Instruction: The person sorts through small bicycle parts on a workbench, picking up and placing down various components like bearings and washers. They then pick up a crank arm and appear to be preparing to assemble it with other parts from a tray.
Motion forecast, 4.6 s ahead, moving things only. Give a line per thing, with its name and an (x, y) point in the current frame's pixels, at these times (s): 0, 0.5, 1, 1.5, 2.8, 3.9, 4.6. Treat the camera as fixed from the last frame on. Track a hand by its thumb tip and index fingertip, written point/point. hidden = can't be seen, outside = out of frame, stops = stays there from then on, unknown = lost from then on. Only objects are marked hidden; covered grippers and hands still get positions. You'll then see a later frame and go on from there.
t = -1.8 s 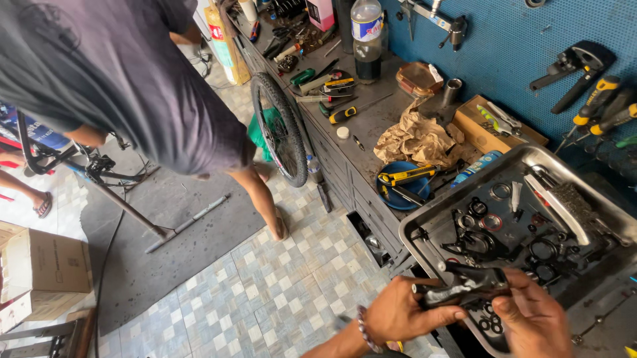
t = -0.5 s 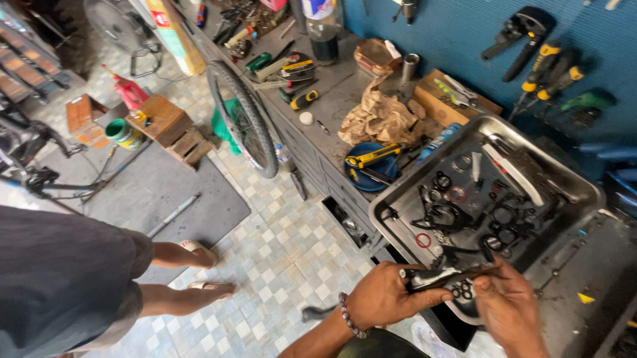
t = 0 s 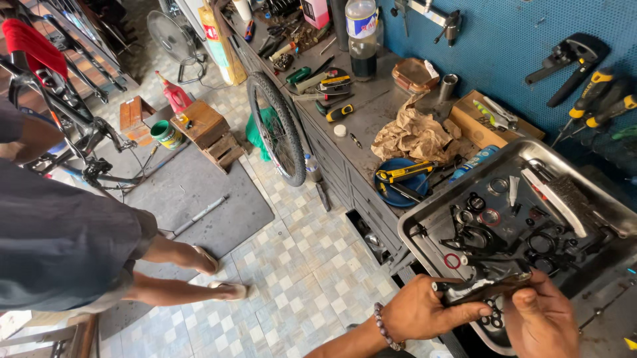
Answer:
black DMAX bicycle frame arm: (448, 296) (450, 293) (403, 305) (444, 301) (442, 303) (436, 304) (360, 289)
left hand: (482, 317)/(467, 308) (485, 318)/(472, 305) (464, 315)/(418, 312) (464, 317)/(429, 325) (466, 317)/(438, 328) (457, 320)/(431, 338) (389, 276)/(365, 302)
right hand: (525, 289)/(513, 275) (526, 291)/(515, 285) (494, 303)/(493, 288) (485, 301)/(501, 294) (484, 303)/(502, 288) (520, 287)/(519, 280) (510, 285)/(513, 269)

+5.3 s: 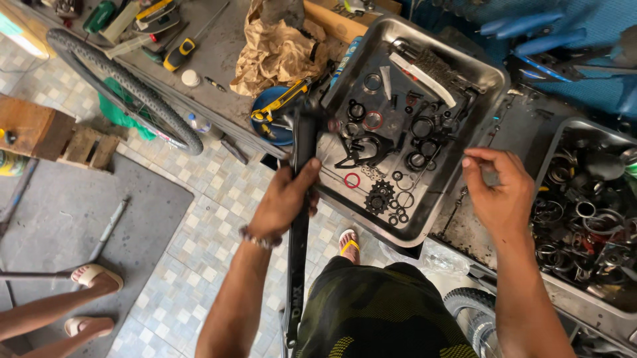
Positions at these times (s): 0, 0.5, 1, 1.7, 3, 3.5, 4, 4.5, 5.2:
black DMAX bicycle frame arm: (299, 224) (326, 191) (312, 195) (284, 187) (289, 194) (300, 204) (293, 212) (294, 216) (323, 224)
white-handled wire brush: (425, 79) (425, 79) (425, 79) (423, 82) (384, 183) stops
long black hex key: hidden hidden (430, 51) (430, 51) (387, 115) (399, 117) stops
small metal washer: hidden hidden hidden hidden hidden hidden hidden (405, 67) (406, 146)
left hand: (317, 163)/(316, 184) (345, 106)/(349, 117) (308, 108)/(319, 129) (268, 114)/(291, 135) (282, 128)/(301, 150) (298, 139)/(315, 163) (289, 152)/(307, 172) (289, 154)/(308, 176) (333, 169)/(349, 195)
right hand: (465, 161)/(470, 151) (520, 195)/(528, 187) (463, 113)/(477, 98) (449, 113)/(459, 112) (424, 121)/(415, 111) (434, 74)/(413, 48) (409, 67)/(408, 54) (407, 71)/(413, 62) (412, 156)/(414, 134)

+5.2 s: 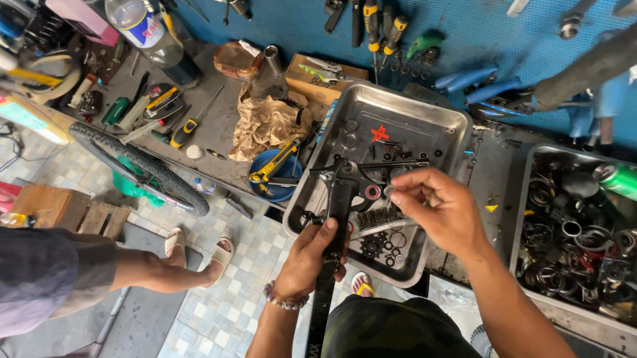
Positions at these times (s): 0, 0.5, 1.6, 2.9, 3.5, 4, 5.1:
black DMAX bicycle frame arm: (326, 271) (342, 277) (348, 291) (353, 295) (353, 289) stops
small metal washer: (390, 192) (395, 212) (420, 223) (413, 231) (416, 230) (413, 224) (410, 222)
left hand: (330, 219)/(348, 240) (354, 244)/(358, 253) (356, 255)/(369, 268) (363, 259)/(371, 263) (372, 261)/(368, 266) (370, 255)/(365, 265) (369, 252)/(370, 273)
right hand: (397, 200)/(396, 182) (401, 221)/(404, 200) (426, 230)/(410, 207) (421, 240)/(428, 206) (412, 238)/(440, 209) (410, 234)/(425, 206) (406, 229)/(434, 206)

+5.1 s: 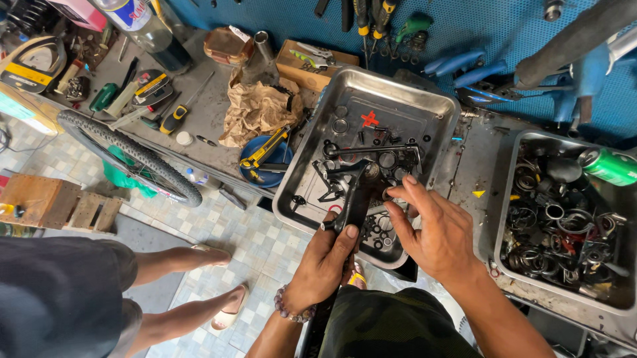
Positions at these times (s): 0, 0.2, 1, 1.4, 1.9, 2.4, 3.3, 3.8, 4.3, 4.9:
black DMAX bicycle frame arm: (333, 261) (333, 261) (314, 244) (280, 268) (275, 279) (280, 277) (288, 303) stops
small metal washer: (388, 194) (388, 194) (433, 179) (423, 176) (375, 192) (382, 192) hidden hidden hidden hidden
left hand: (351, 227)/(353, 249) (352, 229)/(352, 250) (333, 232)/(334, 224) (346, 244)/(340, 206) (356, 249)/(353, 210) (358, 248)/(356, 208) (370, 270)/(365, 233) (368, 282)/(364, 248) stops
right hand: (386, 203)/(410, 176) (387, 205)/(403, 176) (438, 183)/(450, 173) (431, 182)/(433, 168) (383, 195)/(385, 184) (382, 201)/(379, 175) (383, 226)/(373, 203) (403, 239)/(372, 212) (397, 247)/(373, 223) (397, 238)/(371, 215)

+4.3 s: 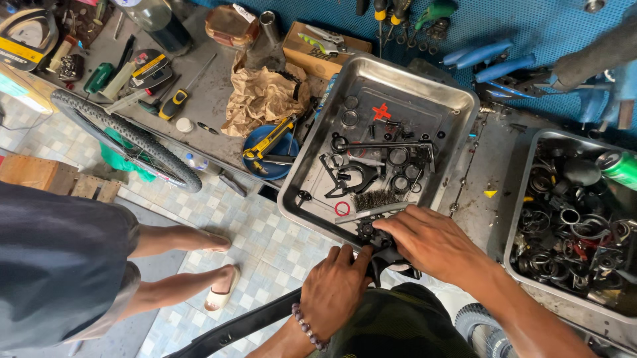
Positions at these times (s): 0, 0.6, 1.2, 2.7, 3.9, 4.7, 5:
black DMAX bicycle frame arm: (291, 303) (293, 301) (291, 300) (293, 335) (265, 161) (319, 169) (320, 166)
left hand: (368, 283)/(367, 247) (368, 278)/(367, 244) (371, 279)/(369, 242) (344, 299)/(336, 262) (302, 129)/(290, 113) (360, 122)/(346, 92) (351, 120)/(343, 86)
right hand: (401, 245)/(378, 220) (403, 237)/(377, 213) (406, 240)/(381, 212) (384, 135)/(384, 128) (366, 158)/(375, 145) (473, 109)/(491, 97) (478, 111)/(494, 98)

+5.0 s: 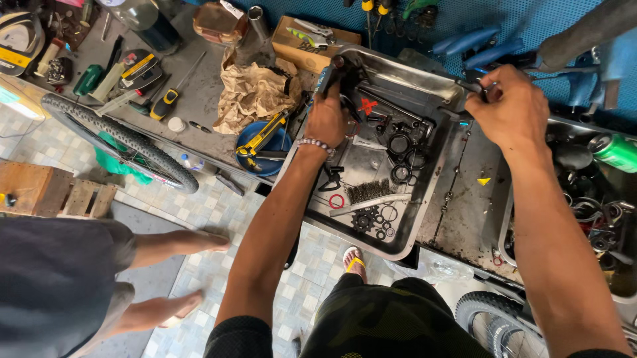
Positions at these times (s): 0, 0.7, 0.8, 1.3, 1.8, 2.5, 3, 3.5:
black DMAX bicycle frame arm: (314, 159) (307, 165) (306, 165) (307, 170) outside stops
steel parts tray with red X: (373, 151) (373, 151) (373, 151) (373, 151) (370, 152) (532, 231) (619, 231) (594, 212)
small black linkage part: (472, 89) (422, 92) (421, 92) (426, 95) (426, 95) (426, 95) hidden hidden
left hand: (345, 111)/(334, 76) (334, 114)/(328, 91) (336, 115)/(330, 94) (342, 127)/(327, 97) (300, 135)/(292, 145) (423, 209)/(412, 221) (519, 200)/(501, 204) (474, 169)/(455, 165)
right hand: (472, 97)/(488, 83) (436, 95)/(429, 81) (437, 99)/(427, 84) (444, 133)/(421, 132) (423, 170)/(433, 166) (577, 249)/(587, 242) outside outside

